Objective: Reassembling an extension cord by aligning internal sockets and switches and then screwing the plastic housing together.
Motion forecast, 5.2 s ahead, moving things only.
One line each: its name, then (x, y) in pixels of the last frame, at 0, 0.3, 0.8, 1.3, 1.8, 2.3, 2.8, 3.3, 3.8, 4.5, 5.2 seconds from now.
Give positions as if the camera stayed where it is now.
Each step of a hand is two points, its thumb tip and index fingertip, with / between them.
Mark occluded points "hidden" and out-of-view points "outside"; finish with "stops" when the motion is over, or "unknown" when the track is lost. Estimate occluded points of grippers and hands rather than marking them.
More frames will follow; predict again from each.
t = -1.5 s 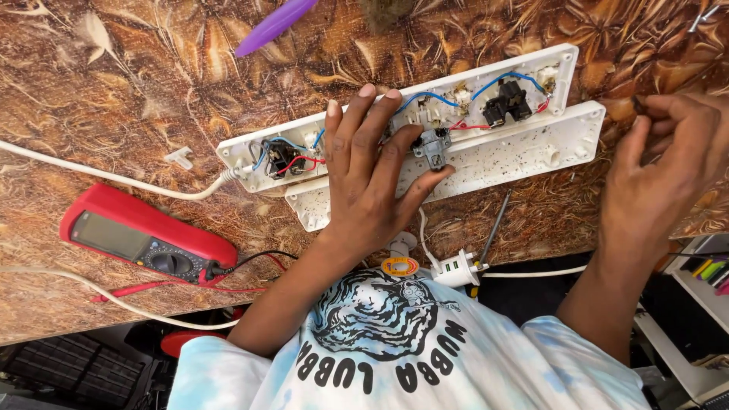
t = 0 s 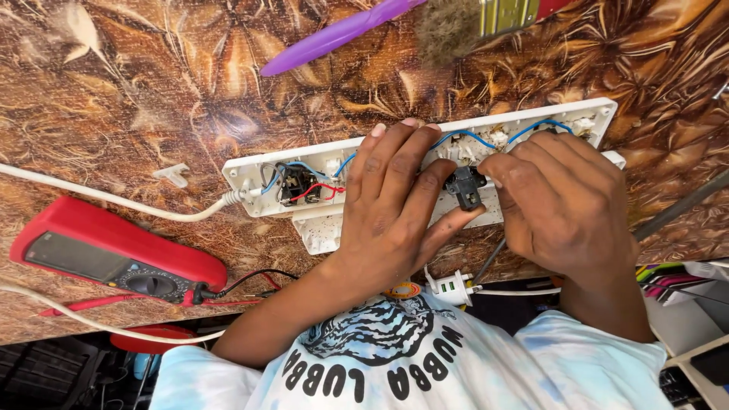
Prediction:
right hand: (518, 166)/(493, 169) (500, 161)/(483, 163) (510, 166)/(488, 167) (525, 161)/(487, 172) (515, 158)/(482, 165) (515, 164)/(479, 167) (518, 161)/(478, 166) (522, 165)/(480, 167) (519, 164)/(479, 168) (517, 166)/(478, 168) (503, 159)/(476, 162)

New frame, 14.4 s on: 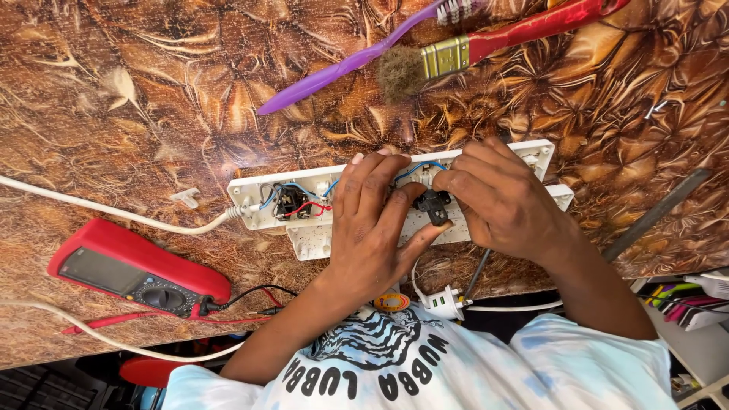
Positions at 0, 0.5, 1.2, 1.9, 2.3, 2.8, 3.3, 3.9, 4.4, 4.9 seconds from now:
small metal blade: hidden hidden hidden hidden hidden hidden hidden hidden (632, 165) (617, 178)
left hand: (443, 226)/(420, 187) (445, 226)/(420, 186) (444, 226)/(418, 187) (444, 226)/(419, 186) (444, 226)/(419, 187) (446, 227)/(420, 188) (444, 227)/(419, 188) (446, 231)/(420, 191) (428, 319)/(406, 284) (414, 336)/(411, 290)
right hand: (468, 178)/(439, 182) (465, 180)/(438, 182) (465, 178)/(437, 181) (462, 176)/(437, 180) (457, 177)/(435, 179) (467, 176)/(441, 184) (462, 175)/(442, 183) (459, 185)/(448, 186) (657, 193)/(661, 184) (713, 290)/outside

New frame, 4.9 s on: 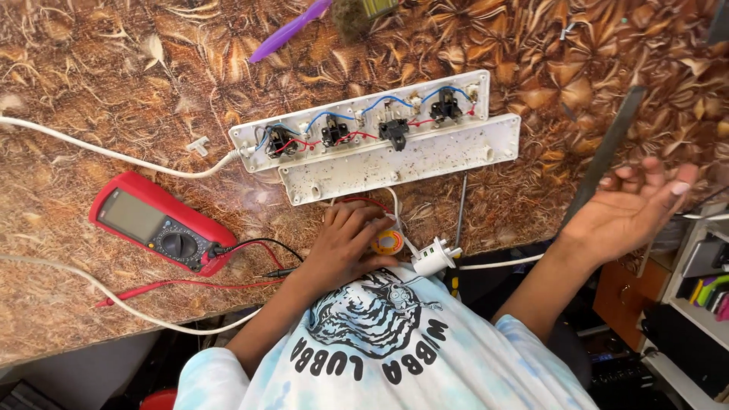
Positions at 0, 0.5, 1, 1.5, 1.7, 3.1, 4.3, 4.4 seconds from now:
solder spool with orange label: (386, 241) (371, 248) (309, 156) (346, 92) (345, 92) (355, 96) (360, 100) (360, 101)
soldering iron: hidden hidden hidden (586, 74) (549, 69) (489, 47) (493, 44) (483, 44)
left hand: (399, 268)/(390, 221) (381, 259)/(383, 237) (335, 158)/(327, 139) (364, 95)/(358, 90) (363, 98)/(351, 97) (355, 99)/(342, 101) (360, 105)/(348, 106) (361, 106)/(349, 106)
right hand: (676, 189)/(692, 168) outside (707, 273)/(655, 203) (621, 79)/(616, 83) (571, 55)/(588, 57) (455, 22)/(488, 30) (458, 17)/(491, 26) (447, 17)/(482, 24)

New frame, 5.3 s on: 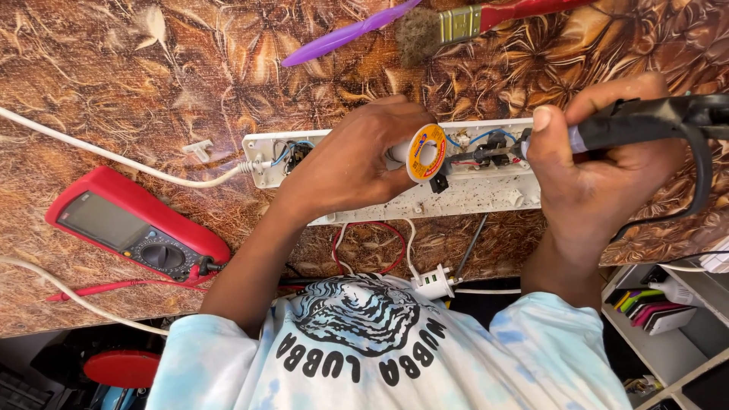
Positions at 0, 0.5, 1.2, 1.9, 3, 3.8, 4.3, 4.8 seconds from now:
solder spool with orange label: (423, 153) (422, 148) (420, 149) (421, 155) (418, 149) (418, 148) (394, 166) (390, 279)
soldering iron: (575, 139) (586, 142) (587, 140) (575, 140) (573, 139) (581, 142) (670, 215) hidden
left hand: (430, 167)/(411, 165) (432, 164)/(407, 159) (431, 166)/(410, 163) (418, 172)/(410, 164) (422, 168)/(404, 159) (421, 167)/(402, 161) (405, 199)/(410, 157) (394, 289)/(415, 272)
right hand: (544, 103)/(569, 118) (555, 103)/(580, 121) (557, 100)/(584, 116) (543, 105)/(571, 119) (540, 105)/(569, 118) (549, 104)/(574, 120) (698, 222)/(717, 225) (690, 288)/(696, 290)

